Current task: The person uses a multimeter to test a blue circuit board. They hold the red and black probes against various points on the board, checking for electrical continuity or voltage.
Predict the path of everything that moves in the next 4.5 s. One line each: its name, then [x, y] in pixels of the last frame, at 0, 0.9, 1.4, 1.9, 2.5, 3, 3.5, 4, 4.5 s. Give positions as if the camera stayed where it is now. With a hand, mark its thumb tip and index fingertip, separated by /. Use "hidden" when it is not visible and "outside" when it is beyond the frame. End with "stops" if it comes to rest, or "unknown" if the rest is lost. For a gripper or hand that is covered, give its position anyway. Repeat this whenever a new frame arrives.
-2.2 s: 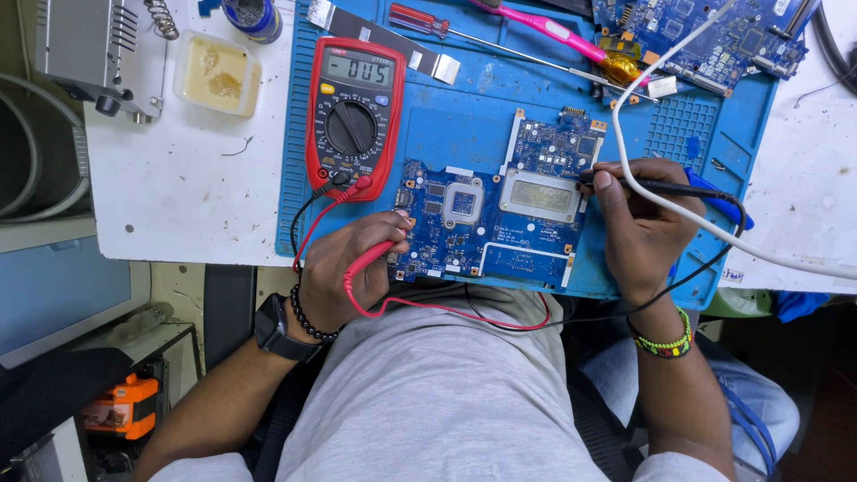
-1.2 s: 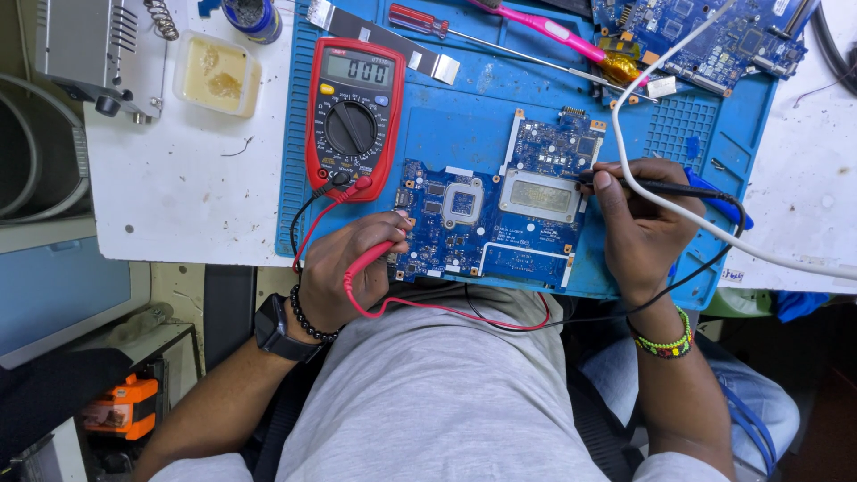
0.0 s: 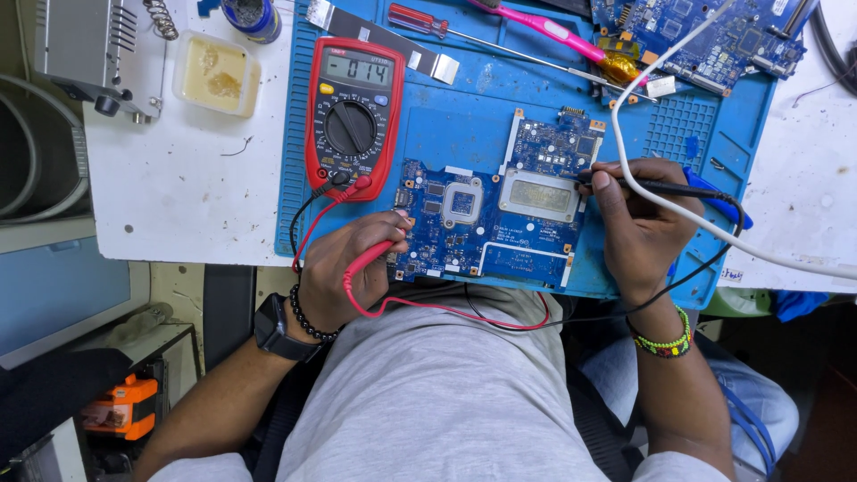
black multimeter probe: [635, 185] [633, 186] [633, 186] [632, 186] [632, 188] [628, 190] [551, 260] [543, 247] [538, 238]
red multimeter probe: [371, 253] [370, 253] [370, 253] [370, 253] [371, 253] [371, 254] [359, 259] [343, 283] [340, 277]
left hand: [395, 239]/[400, 231] [397, 237]/[398, 230] [397, 240]/[400, 232] [395, 239]/[400, 231] [392, 236]/[398, 231] [393, 237]/[400, 232] [391, 230]/[399, 236] [368, 269]/[377, 249] [371, 259]/[369, 243]
right hand: [601, 170]/[612, 171] [600, 170]/[612, 171] [600, 169]/[611, 172] [599, 170]/[611, 173] [599, 173]/[613, 173] [596, 174]/[607, 176] [540, 231]/[541, 235] [533, 214]/[538, 220] [526, 205]/[533, 214]

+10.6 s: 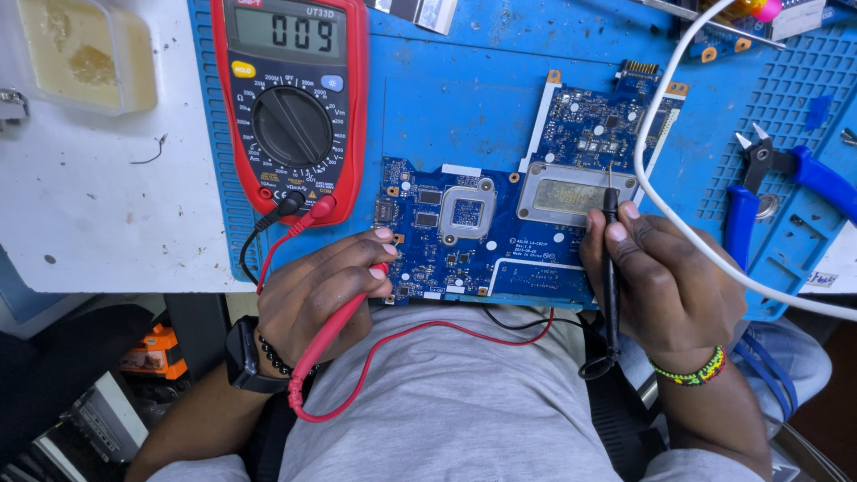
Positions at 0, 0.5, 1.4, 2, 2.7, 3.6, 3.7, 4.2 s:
left hand: [386, 279]/[379, 274] [385, 278]/[378, 275] [385, 274]/[378, 274] [379, 269]/[379, 277] [380, 267]/[378, 276] [374, 265]/[378, 277] [382, 269]/[378, 277] [386, 275]/[380, 274]

